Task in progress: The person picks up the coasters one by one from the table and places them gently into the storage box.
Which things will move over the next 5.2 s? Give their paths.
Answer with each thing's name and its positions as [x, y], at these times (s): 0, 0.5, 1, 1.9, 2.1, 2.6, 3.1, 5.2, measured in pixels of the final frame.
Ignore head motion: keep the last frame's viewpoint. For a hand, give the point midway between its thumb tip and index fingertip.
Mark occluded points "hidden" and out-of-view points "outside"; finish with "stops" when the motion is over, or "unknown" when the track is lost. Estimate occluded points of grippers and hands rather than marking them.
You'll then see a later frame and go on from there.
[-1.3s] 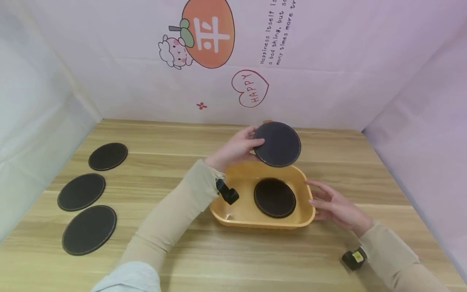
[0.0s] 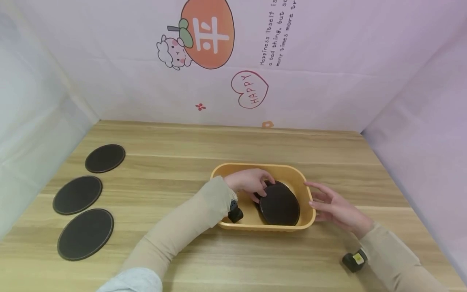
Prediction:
round black coaster: [105, 158] [105, 158] [105, 158] [105, 158] [105, 158] [105, 158] [105, 158] [117, 159]
left hand: [275, 189] [268, 184] [270, 186] [269, 182] [268, 172] [240, 161] [200, 158] [135, 157]

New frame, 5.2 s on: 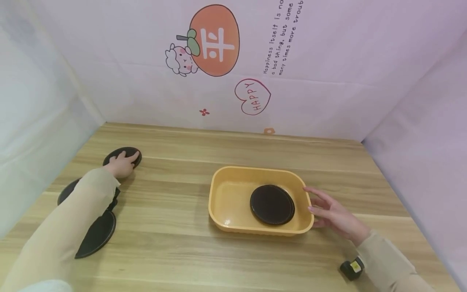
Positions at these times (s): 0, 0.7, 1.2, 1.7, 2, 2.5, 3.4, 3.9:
round black coaster: [123, 160] [142, 168] [150, 172] [150, 173] [150, 173] [149, 180] [153, 185] hidden
left hand: [140, 159] [158, 169] [165, 177] [162, 174] [161, 174] [156, 175] [154, 176] unknown

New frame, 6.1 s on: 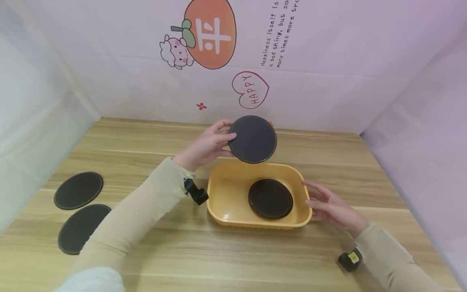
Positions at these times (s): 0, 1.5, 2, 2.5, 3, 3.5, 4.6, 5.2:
round black coaster: [252, 139] [272, 195] stops
left hand: [241, 131] [267, 182] [263, 184] [263, 184] [264, 183] [262, 171] [198, 186] [128, 188]

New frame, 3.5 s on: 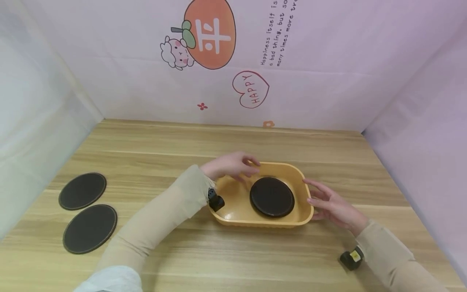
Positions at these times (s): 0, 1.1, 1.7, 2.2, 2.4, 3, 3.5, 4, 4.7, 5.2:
round black coaster: [90, 229] [90, 229] [90, 229] [90, 229] [91, 227] [107, 218] [128, 205] [146, 194] [153, 192] [153, 203]
left hand: [263, 170] [199, 185] [130, 188] [108, 217] [111, 227] [129, 220] [150, 209] [166, 200] [169, 193] [155, 193]

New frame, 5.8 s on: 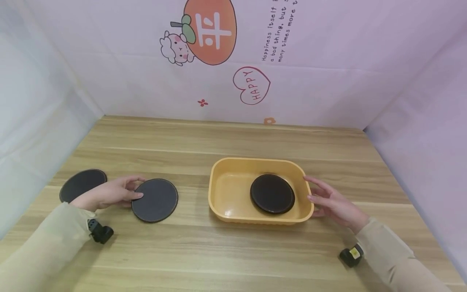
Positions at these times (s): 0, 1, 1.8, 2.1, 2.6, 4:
round black coaster: [155, 200] [176, 174] [261, 159] [274, 181] [277, 189] [270, 188]
left hand: [151, 189] [167, 166] [251, 147] [270, 165] [273, 173] [266, 170]

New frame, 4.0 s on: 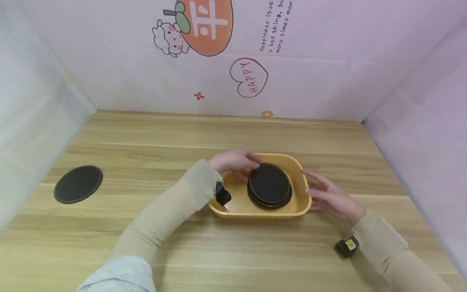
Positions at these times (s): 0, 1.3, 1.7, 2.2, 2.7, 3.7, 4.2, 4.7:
round black coaster: [78, 184] [78, 184] [78, 184] [78, 184] [78, 184] [77, 184] [81, 183] [102, 180]
left hand: [265, 165] [239, 156] [213, 157] [158, 160] [107, 164] [90, 186] [95, 184] [116, 179]

